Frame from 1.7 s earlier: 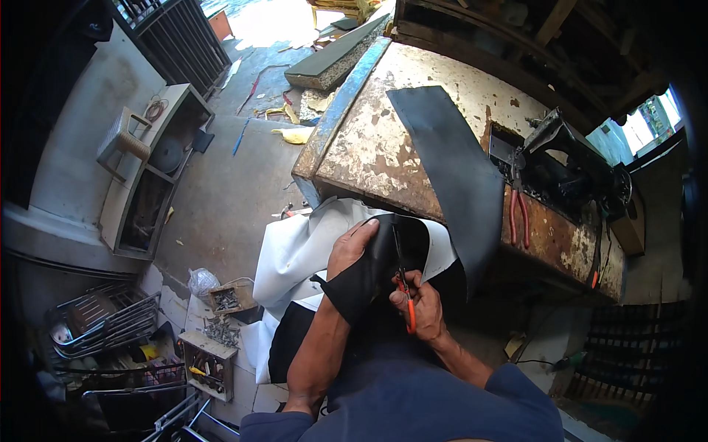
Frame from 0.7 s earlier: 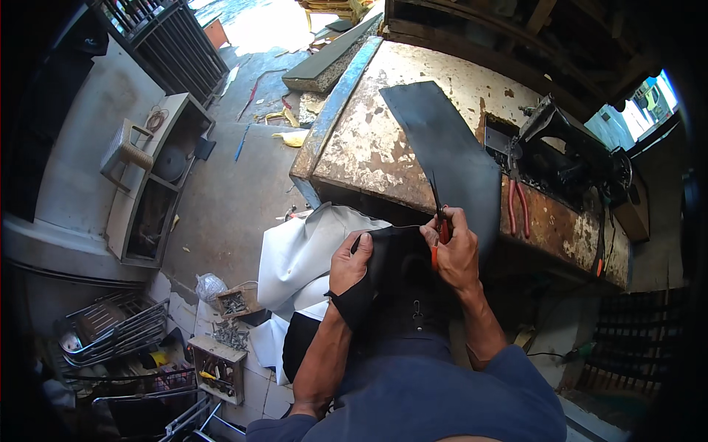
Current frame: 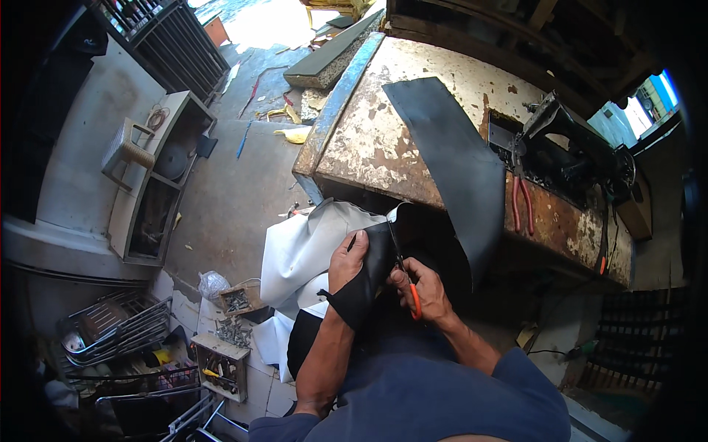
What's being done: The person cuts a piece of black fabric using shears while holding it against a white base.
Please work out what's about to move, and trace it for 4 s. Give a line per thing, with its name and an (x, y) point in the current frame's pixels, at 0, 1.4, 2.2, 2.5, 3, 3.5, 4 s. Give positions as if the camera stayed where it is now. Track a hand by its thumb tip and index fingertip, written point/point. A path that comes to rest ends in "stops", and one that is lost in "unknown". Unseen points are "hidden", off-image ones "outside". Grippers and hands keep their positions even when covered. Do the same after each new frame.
orange-handled shears: (403, 270) (383, 271) (362, 258) (365, 241) (356, 245) (360, 250) (388, 298)
black fabric sheet with white backing: (344, 272) (321, 278) (307, 279) (309, 283) (307, 295) (299, 302) (312, 294)
left hand: (363, 228)/(380, 235) (303, 242)/(329, 232) (297, 247)/(317, 238) (308, 259)/(329, 249) (293, 284)/(296, 281) (345, 284)/(337, 269) (358, 271)/(350, 273)
right hand: (389, 272)/(396, 279) (378, 280)/(376, 284) (355, 266)/(359, 275) (355, 253)/(366, 252) (352, 271)/(356, 246) (351, 283)/(354, 257) (382, 312)/(389, 310)

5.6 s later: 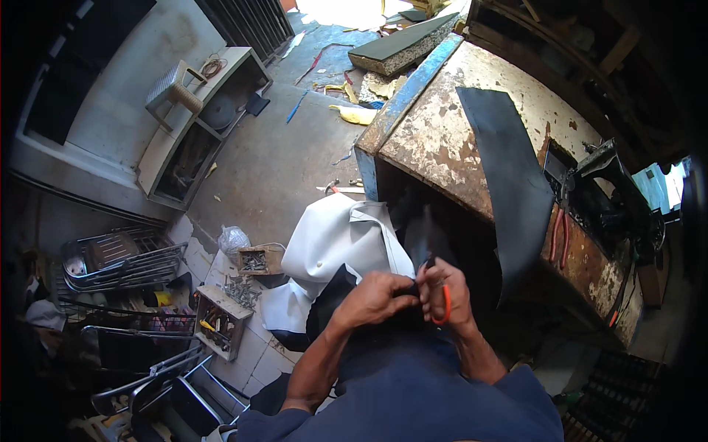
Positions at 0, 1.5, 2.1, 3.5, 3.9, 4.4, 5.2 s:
orange-handled shears: (434, 282) (406, 290) (400, 287) (416, 283) (409, 279) (438, 250) (452, 233)
black fabric sheet with white backing: (336, 274) (343, 266) (342, 267) (351, 264) (347, 264) (345, 268) (351, 266)
left hand: (412, 296)/(402, 292) (383, 237)/(387, 236) (380, 239)/(386, 237) (375, 231)/(379, 235) (372, 232)/(376, 236) (384, 252)/(387, 256) (387, 247)/(386, 243)
right hand: (431, 266)/(423, 283) (398, 305)/(401, 290) (391, 304)/(400, 286) (402, 288)/(410, 280) (398, 281)/(401, 286) (421, 256)/(424, 262) (431, 246)/(449, 228)

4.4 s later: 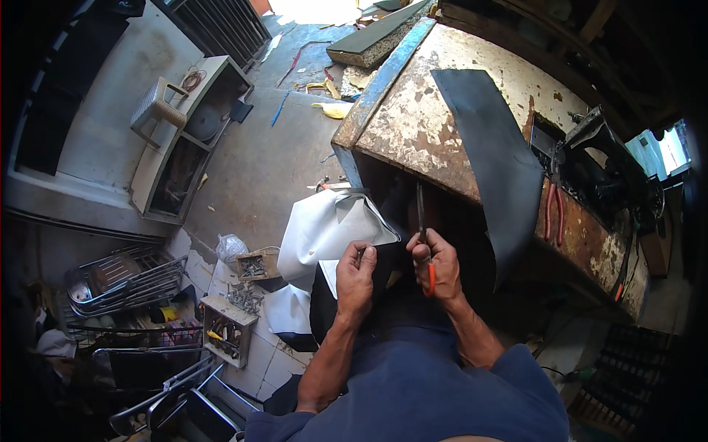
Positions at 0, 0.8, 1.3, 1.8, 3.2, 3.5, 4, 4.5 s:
orange-handled shears: (425, 239) (438, 220) (402, 273) (398, 273) (401, 264) (395, 266) (393, 263) (393, 251)
left hand: (371, 246)/(375, 250) (373, 241)/(373, 237) (369, 231)/(372, 232) (368, 234)/(371, 233) (357, 223)/(365, 228) (356, 220)/(364, 227) (354, 222)/(362, 228) (359, 231)/(367, 238)
right hand: (407, 247)/(412, 253) (416, 236)/(434, 216) (391, 279)/(394, 285) (389, 278)/(390, 286) (389, 280)/(399, 267) (381, 283)/(389, 273) (380, 282)/(387, 271) (382, 263)/(387, 261)

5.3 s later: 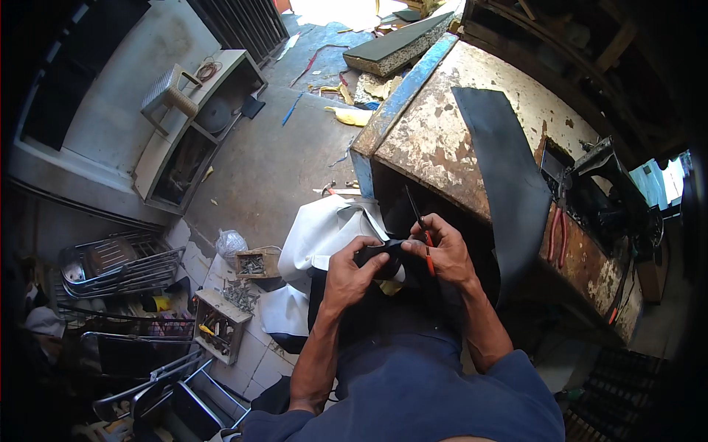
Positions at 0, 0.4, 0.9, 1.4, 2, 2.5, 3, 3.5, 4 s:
orange-handled shears: (423, 229) (406, 270) (398, 273) (394, 264) (416, 236) (428, 219) (397, 264) (389, 258) (388, 255)
left hand: (387, 253)/(379, 245) (366, 236)/(373, 235) (364, 237)/(371, 233) (373, 242)/(376, 237) (371, 256)/(376, 251) (354, 232)/(363, 233) (338, 225)/(348, 223) (335, 228)/(343, 225) (350, 234)/(359, 234)
right hand: (402, 244)/(412, 232) (392, 288)/(398, 274) (388, 282)/(388, 282) (384, 273)/(385, 273) (394, 252)/(404, 243) (413, 238)/(427, 215) (401, 292)/(416, 261) (384, 277)/(401, 258) (382, 269)/(398, 255)

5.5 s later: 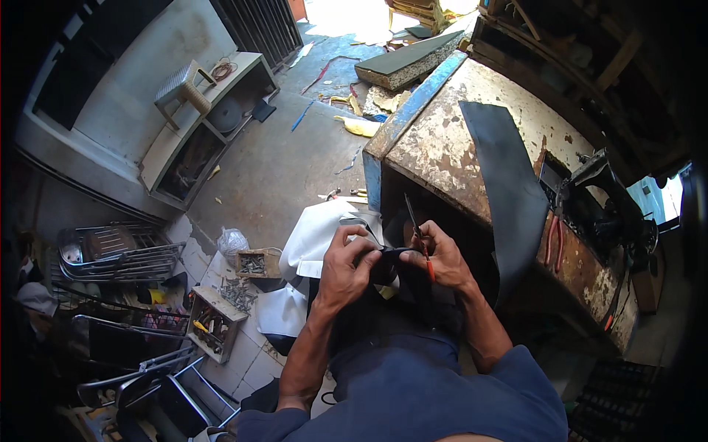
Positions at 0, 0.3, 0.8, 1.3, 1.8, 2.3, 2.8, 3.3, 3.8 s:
orange-handled shears: (419, 236) (428, 239) (393, 283) (394, 276) (397, 268) (419, 230) (450, 222) (397, 278) (397, 253)
black fabric sheet with white backing: (337, 272) (339, 268) (340, 265) (340, 265) (336, 268) (338, 266) (342, 259) (341, 257) (340, 263)
left hand: (375, 252)/(371, 245) (370, 234)/(369, 239) (366, 231)/(368, 240) (369, 235)/(370, 243) (367, 247)/(368, 254) (362, 244)/(359, 244) (375, 234)/(372, 237) (372, 230)/(370, 236) (380, 244)/(378, 249)
right hand: (401, 258)/(413, 241) (414, 264)/(422, 248) (388, 287)/(386, 300) (388, 278)/(386, 294) (384, 284)/(394, 284) (398, 249)/(411, 237) (423, 241)/(439, 222) (396, 282)/(387, 296) (396, 257)/(387, 274)

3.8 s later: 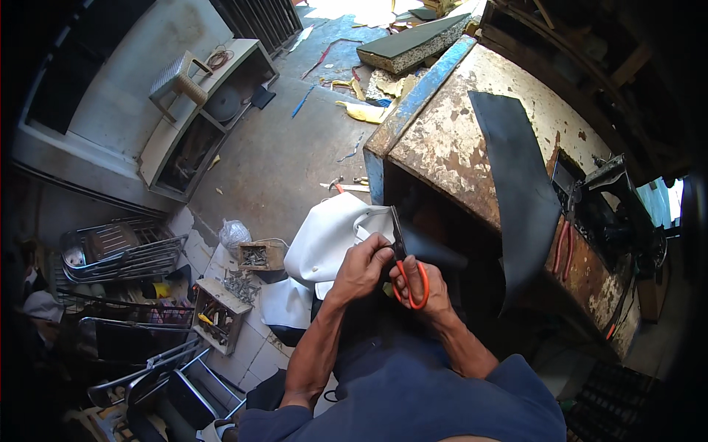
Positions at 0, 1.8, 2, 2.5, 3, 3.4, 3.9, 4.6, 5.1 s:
orange-handled shears: (403, 257) (415, 205) (428, 192) (408, 273) (408, 273) (402, 258) (413, 233) (414, 262) (406, 275)
left hand: (384, 246)/(382, 250) (366, 247)/(360, 244) (361, 233)/(355, 238) (372, 233)/(362, 236) (370, 234)/(361, 237) (388, 251)/(382, 252) (363, 252)/(358, 248) (367, 235)/(364, 237) (367, 238)/(365, 239)
right hand: (402, 263)/(392, 278) (395, 229)/(404, 218) (414, 213)/(426, 202) (406, 279)/(401, 287) (406, 280)/(400, 288) (399, 262)/(395, 275) (397, 253)/(410, 237) (414, 277)/(418, 263) (409, 277)/(399, 295)

